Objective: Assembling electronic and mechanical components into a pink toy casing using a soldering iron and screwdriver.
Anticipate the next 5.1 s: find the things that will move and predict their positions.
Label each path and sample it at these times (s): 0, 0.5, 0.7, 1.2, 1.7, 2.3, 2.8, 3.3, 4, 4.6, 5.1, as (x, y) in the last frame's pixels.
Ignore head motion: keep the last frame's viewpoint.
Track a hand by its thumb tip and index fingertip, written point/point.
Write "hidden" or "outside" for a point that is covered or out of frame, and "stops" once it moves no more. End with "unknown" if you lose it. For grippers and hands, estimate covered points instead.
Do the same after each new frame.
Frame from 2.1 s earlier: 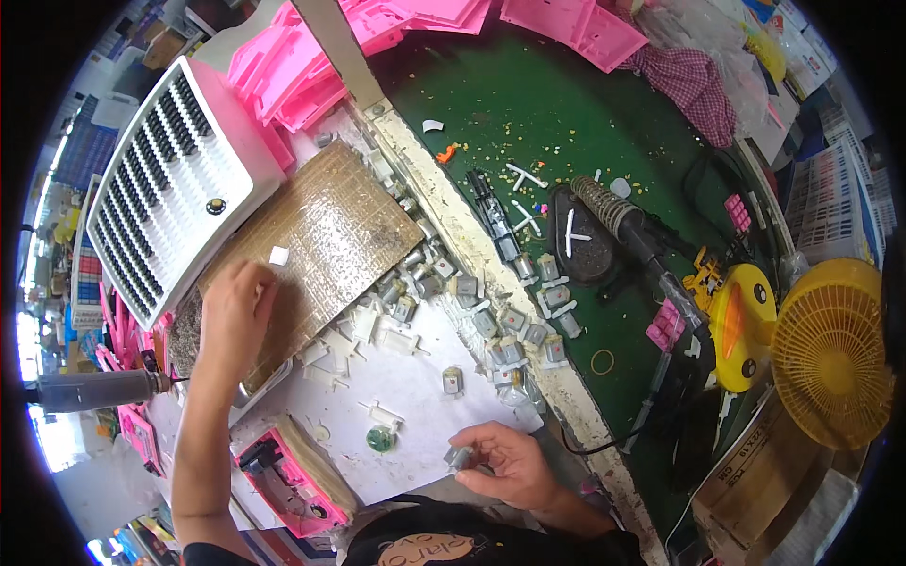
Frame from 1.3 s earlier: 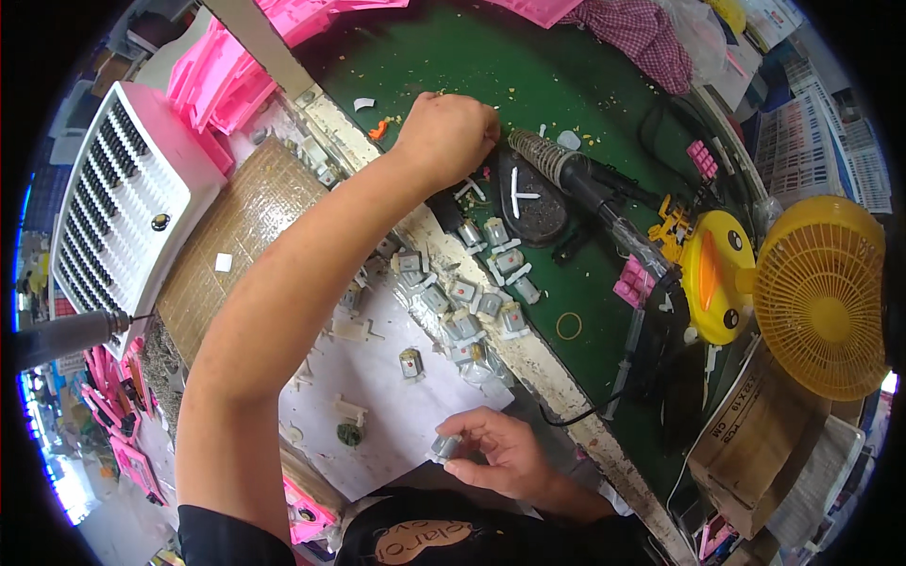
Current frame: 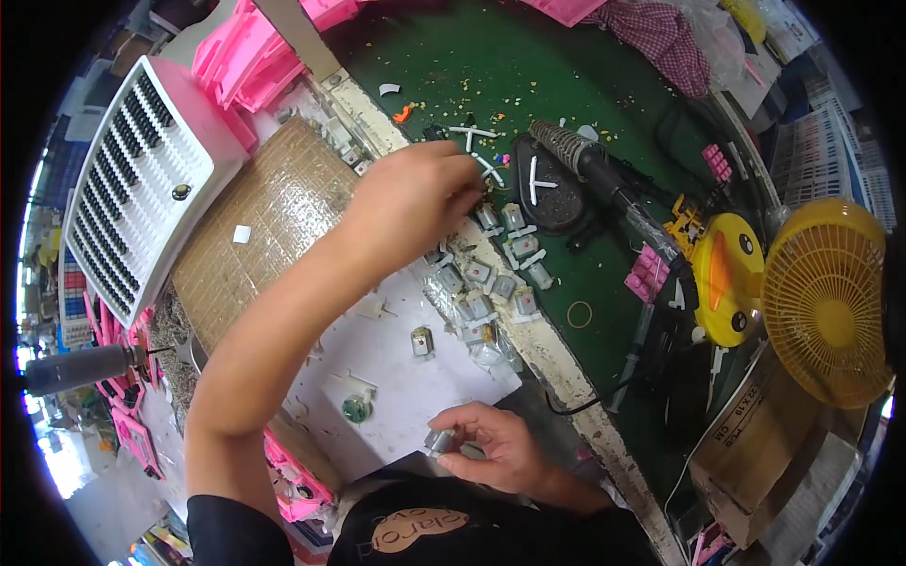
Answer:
left hand: (466, 195)/(470, 185) (494, 194)/(493, 191) (487, 192)/(492, 189) (495, 188)/(501, 187) (241, 255)/(240, 249) (368, 143)/(364, 138) (407, 125)/(403, 120) (481, 104)/(486, 95) (285, 197)/(285, 195) (394, 120)/(397, 117) (414, 114)/(413, 111)

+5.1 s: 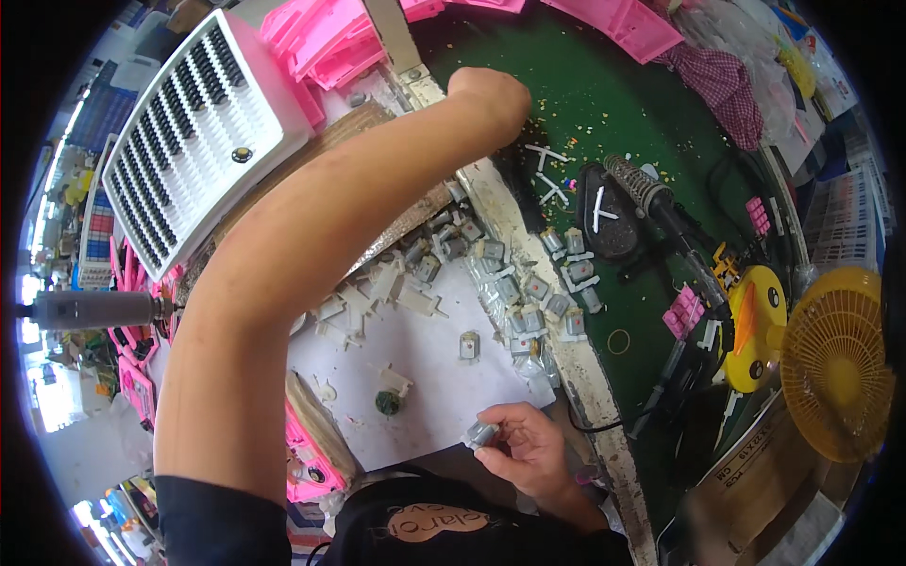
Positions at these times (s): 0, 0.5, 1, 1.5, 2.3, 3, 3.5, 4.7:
small silver motor: (481, 433) (469, 432) (474, 435) (481, 436) (475, 438) (414, 385) hidden (302, 479)
left hand: (491, 123)/(489, 120) (348, 215)/(343, 207) (498, 121)/(501, 119) (483, 108)/(489, 107) (434, 124)/(436, 113) (269, 485)/(264, 482) (275, 489)/(269, 485) (306, 492)/(291, 480)
right hand: (477, 455)/(478, 417) (464, 454)/(461, 414) (470, 456)/(468, 416) (476, 457)/(475, 419) (472, 460)/(466, 417) (432, 400)/(405, 368) (424, 392)/(396, 373) (306, 496)/(295, 458)

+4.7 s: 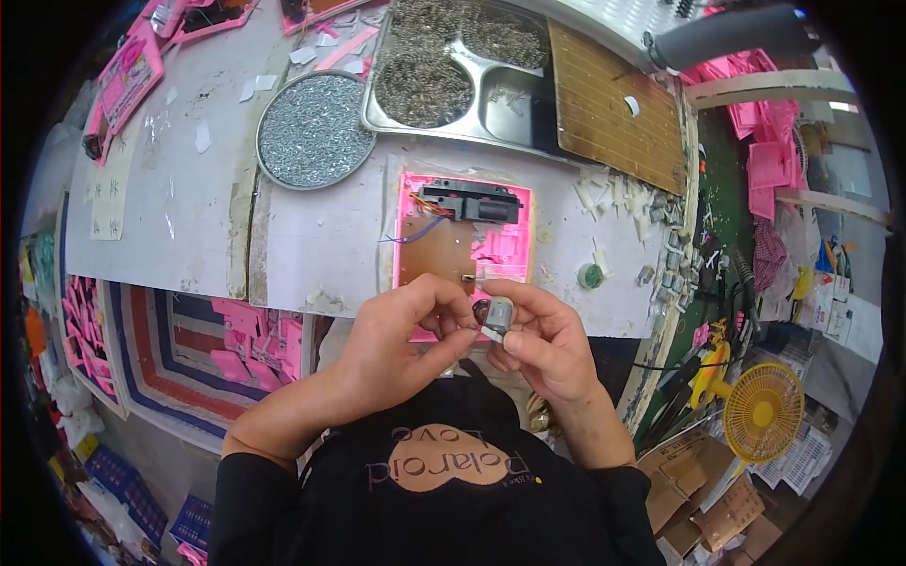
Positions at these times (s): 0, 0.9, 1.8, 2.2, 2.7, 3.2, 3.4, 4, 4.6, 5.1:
small silver motor: (498, 314) (458, 340) (562, 280) (507, 253) (506, 247) hidden hidden hidden hidden hidden
thin blue wires: (415, 232) (415, 232) (415, 232) (415, 232) (415, 232) (425, 230) (429, 230) (442, 228) (430, 233) hidden
red and yellow wires: (428, 205) (428, 205) (428, 205) (428, 205) (428, 205) (417, 196) (427, 205) (458, 230) (454, 233) (450, 234)
left hand: (467, 334)/(464, 310) (437, 342)/(433, 328) (491, 285)/(497, 264) (446, 315)/(460, 297) (426, 285)/(427, 281) (432, 289)/(428, 285) (437, 289)/(431, 284) (437, 265)/(440, 247) (443, 241)/(447, 221) (439, 294)/(452, 274)
right hand: (507, 339)/(481, 283) (457, 351)/(447, 317) (560, 296)/(577, 269) (513, 270)/(518, 243) (517, 261)/(518, 237) (432, 220)/(438, 199) (436, 216)/(438, 197) (483, 259)/(484, 247) (484, 252)/(494, 241) (470, 259)/(476, 249)

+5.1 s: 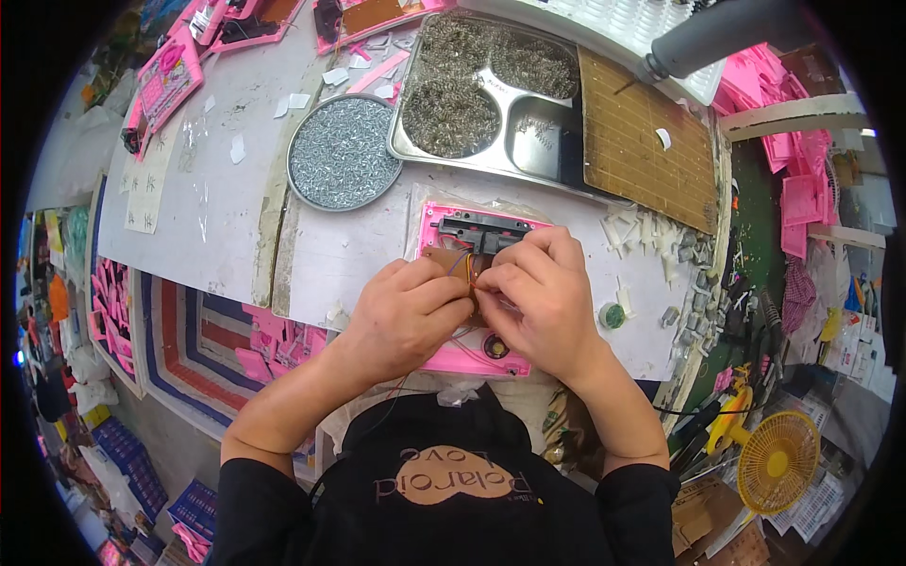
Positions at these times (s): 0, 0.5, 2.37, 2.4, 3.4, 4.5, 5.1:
left hand: (455, 323)/(469, 305) (499, 304)/(508, 293) (510, 291)/(518, 282) (510, 291)/(518, 282) (487, 278)/(494, 272) (515, 282)/(520, 275) (513, 279)/(520, 273)
right hand: (487, 292)/(493, 282) (495, 237)/(493, 207) (730, 362)/(736, 349) (736, 361)/(742, 349) (770, 343)/(770, 341) (591, 359)/(609, 337) (586, 358)/(606, 337)

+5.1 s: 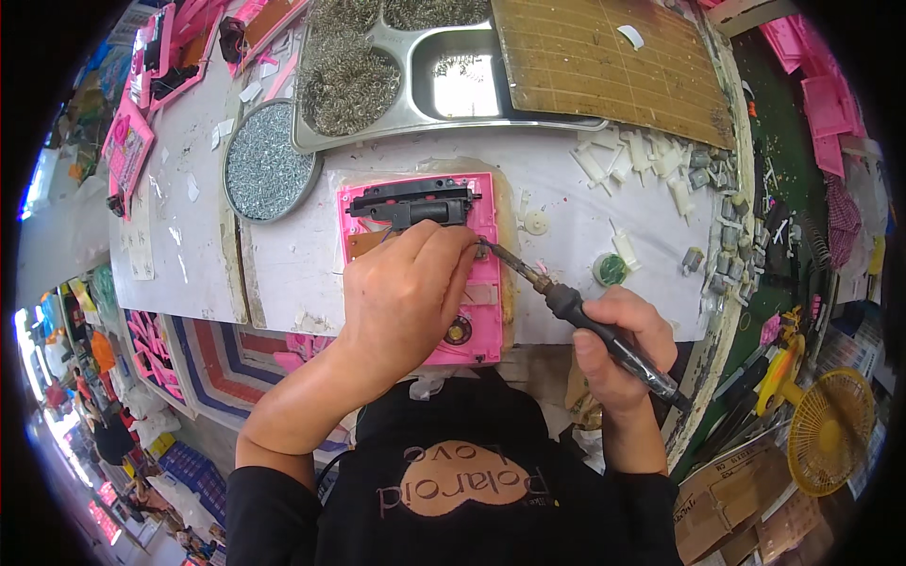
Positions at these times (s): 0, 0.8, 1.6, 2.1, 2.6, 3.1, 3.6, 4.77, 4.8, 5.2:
black soldering iron: (566, 303) (559, 305) (587, 306) (583, 311) (567, 325) (564, 325) (578, 323) (602, 308) (603, 307) (592, 299)
thin blue wires: hidden hidden hidden (385, 239) (383, 239) (383, 240) (382, 240) hidden hidden (441, 261)
left hand: (463, 249)/(466, 240) (465, 250)/(466, 243) (466, 256)/(470, 240) (462, 271)/(467, 260) (468, 269)/(466, 260) (462, 272)/(465, 258) (454, 270)/(456, 255) (439, 285)/(453, 271) (440, 286)/(453, 272) (401, 264)/(400, 256)
right hand: (568, 334)/(590, 305) (561, 335)/(584, 308) (586, 338)/(611, 311) (582, 343)/(607, 315) (566, 353)/(590, 329) (563, 353)/(585, 333) (578, 356)/(603, 331) (600, 341)/(630, 314) (599, 341)/(629, 313) (589, 334)/(619, 305)

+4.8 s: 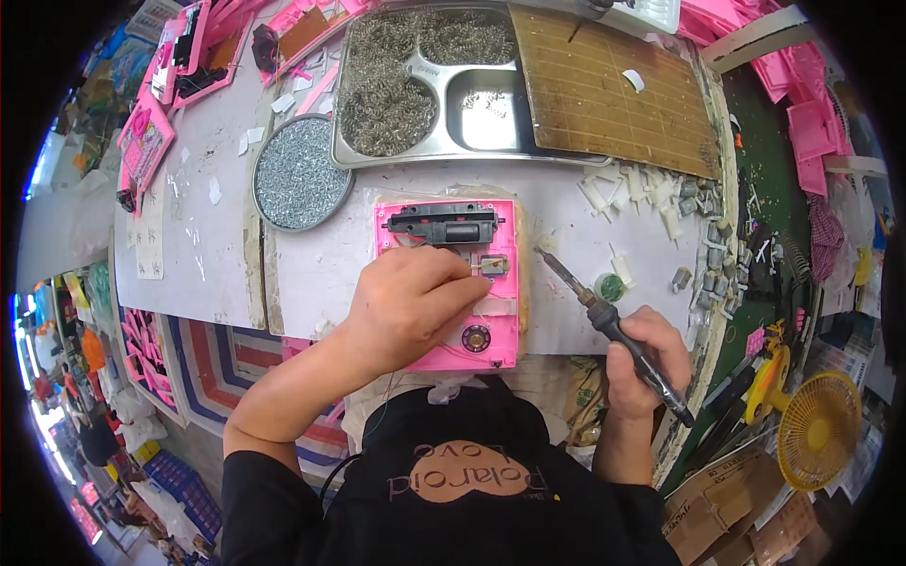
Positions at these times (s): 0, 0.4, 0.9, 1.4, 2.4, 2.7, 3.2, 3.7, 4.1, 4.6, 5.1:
black soldering iron: (606, 317) (597, 309) (550, 314) (534, 308) (537, 318) (540, 317) (556, 305) (542, 309) (550, 314) (537, 312) (525, 303)
left hand: (462, 299)/(477, 286) (428, 277)/(428, 270) (432, 264)/(428, 259) (428, 263)/(426, 259) (430, 259)/(428, 256) (428, 257)/(428, 248) (435, 275)/(434, 258) (432, 270)/(441, 253) (424, 283)/(430, 266) (437, 268)/(434, 260) (434, 265)/(432, 256)
right hand: (603, 346)/(628, 322) (595, 339)/(620, 314) (550, 344)/(572, 317) (535, 339)/(553, 312) (536, 343)/(550, 324) (538, 345)/(557, 327) (553, 336)/(576, 308) (543, 336)/(561, 316) (547, 347)/(571, 318) (537, 340)/(556, 319) (531, 328)/(544, 306)

